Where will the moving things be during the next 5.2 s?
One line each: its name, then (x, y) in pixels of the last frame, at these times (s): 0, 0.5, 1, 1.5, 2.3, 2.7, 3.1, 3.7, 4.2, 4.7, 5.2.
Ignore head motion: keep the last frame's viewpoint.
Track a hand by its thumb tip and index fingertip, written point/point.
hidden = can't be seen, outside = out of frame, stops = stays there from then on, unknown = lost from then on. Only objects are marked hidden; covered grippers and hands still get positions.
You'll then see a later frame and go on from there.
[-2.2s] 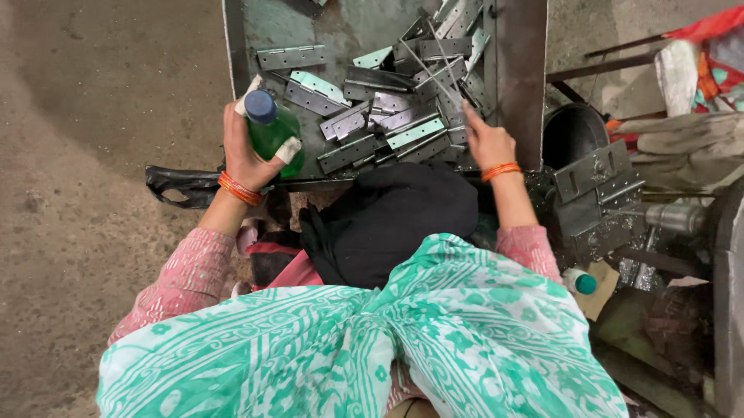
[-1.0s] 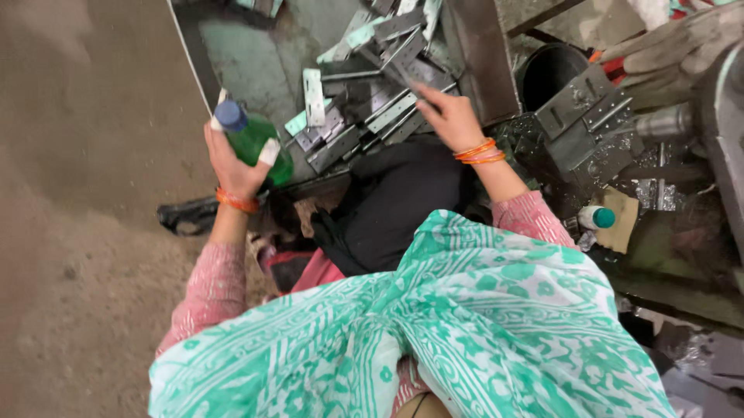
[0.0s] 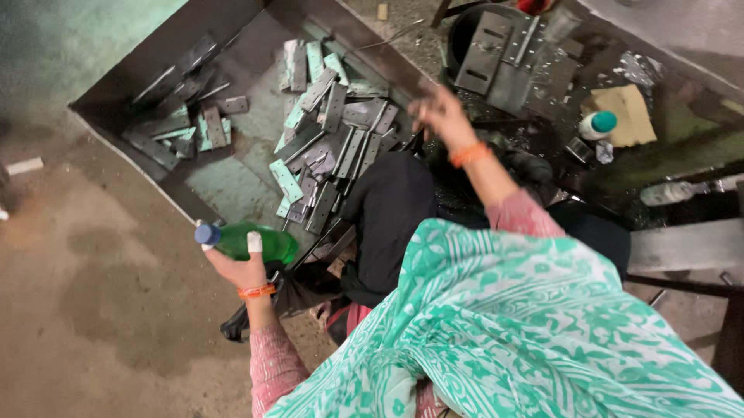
left hand: (255, 233)/(206, 230) (268, 237)/(219, 219) unknown
right hand: (417, 112)/(419, 76) (532, 242)/(524, 226) (570, 291)/(568, 273) (517, 261)/(513, 245) (455, 285)/(456, 284) (464, 281)/(462, 278) (481, 271)/(475, 260) (516, 217)/(514, 206) (516, 219)/(517, 198) (507, 172)/(512, 172) (504, 242)/(495, 239)

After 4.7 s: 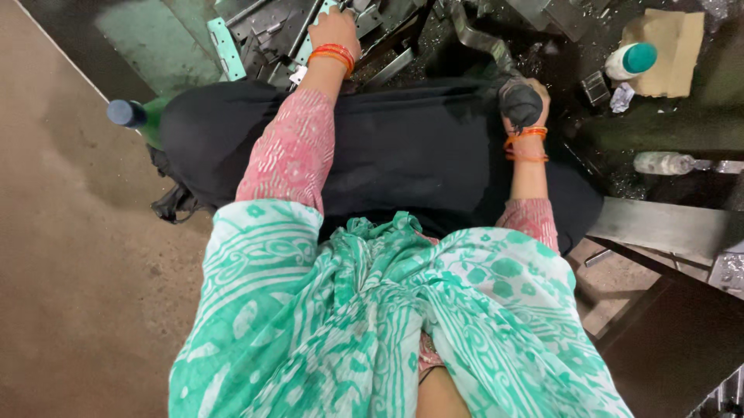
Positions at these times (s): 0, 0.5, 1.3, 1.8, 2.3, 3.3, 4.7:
bent metal lever with wrapped handle: (511, 84) (507, 79) (507, 79) (507, 79) (513, 62) (510, 71) (474, 51)
left hand: (353, 33)/(348, 19) (404, 139)/(429, 121) (427, 119)/(466, 108) (439, 64)/(468, 45) (455, 25)/outside (352, 39)/outside (473, 6)/outside
right hand: (495, 87)/(502, 88) (468, 169)/(462, 163) (419, 176)/(421, 169) (466, 140)/(461, 131) (535, 57)/(545, 48) (566, 68)/(575, 47) (456, 91)/(472, 76)

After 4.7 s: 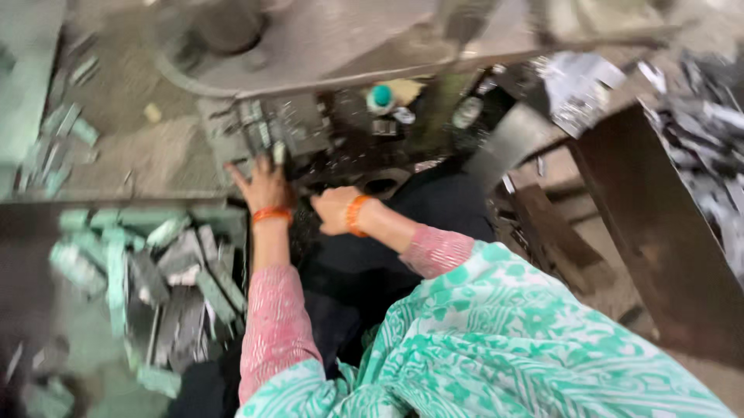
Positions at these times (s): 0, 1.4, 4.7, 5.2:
bent metal lever with wrapped handle: (309, 197) (337, 208) (343, 208) (338, 213)
left hand: (282, 180)/(279, 154) (286, 162)/(276, 146) unknown
right hand: (326, 227)/(324, 208) (346, 236)/(346, 199) (349, 227)/(350, 196) (341, 235)/(343, 200)

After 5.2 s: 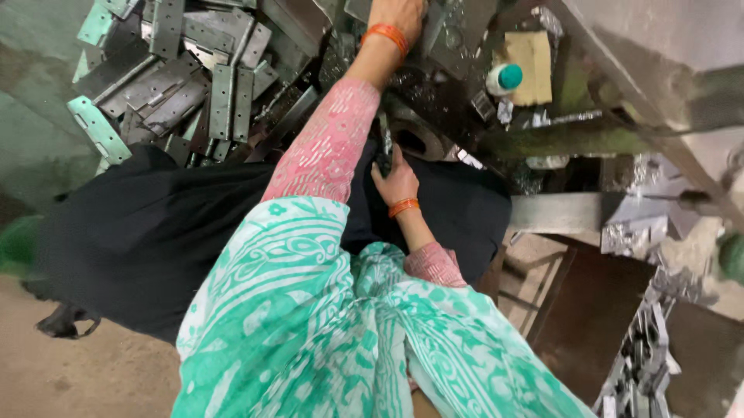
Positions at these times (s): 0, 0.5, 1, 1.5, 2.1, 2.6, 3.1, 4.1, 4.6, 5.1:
bent metal lever with wrapped handle: (385, 142) (397, 125) (395, 126) (405, 139) (405, 139) (386, 139) (398, 122) (389, 136) (386, 143) (399, 112)
steel butt hinge: hidden (422, 1) (410, 33) (414, 58) (408, 22) (415, 11) (417, 9) (419, 9) hidden hidden
right hand: (368, 161)/(395, 134) (386, 150)/(404, 127) (383, 146)/(405, 120) (429, 82)/(441, 64) (401, 77)/(402, 54) (373, 171)/(380, 143) (390, 153)/(399, 131) (377, 166)/(403, 136) (370, 167)/(398, 139) (395, 138)/(414, 113)

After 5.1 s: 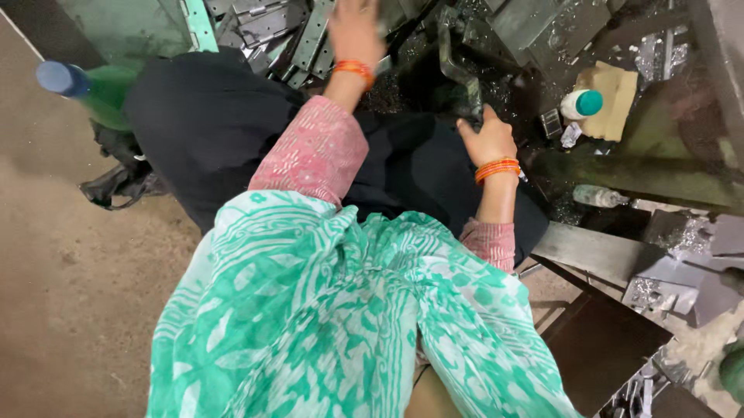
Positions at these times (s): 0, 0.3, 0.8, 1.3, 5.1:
steel butt hinge: hidden (326, 12) outside (520, 17) (524, 22)
right hand: (460, 124)/(486, 107) (457, 123)/(486, 104) (454, 127)/(482, 108) (447, 133)/(473, 119) (463, 116)/(479, 112)

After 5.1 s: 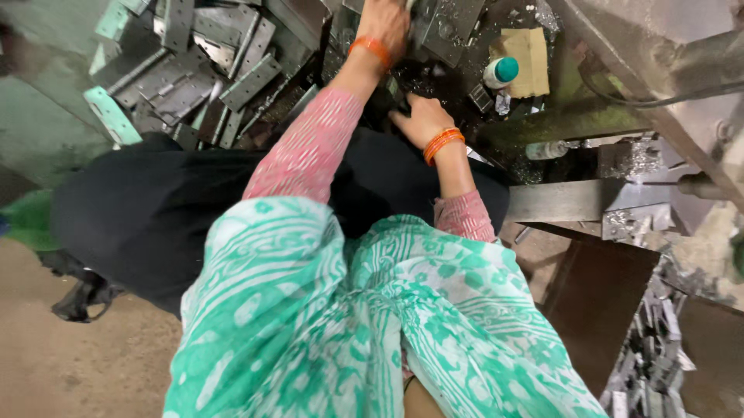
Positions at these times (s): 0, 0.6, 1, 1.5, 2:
bent metal lever with wrapped handle: (398, 98) (406, 112) (412, 118) (412, 118) (394, 130)
steel butt hinge: (416, 16) (407, 20) (432, 32) (409, 17) (416, 10)
left hand: (398, 35)/(397, 25) (390, 50)/(391, 35) (403, 18)/(406, 2) (396, 62)/(396, 28) (395, 43)/(410, 9)
right hand: (393, 118)/(407, 108) (408, 97)/(419, 83) (456, 38)/(463, 34) (407, 70)/(413, 48) (380, 149)/(401, 123)

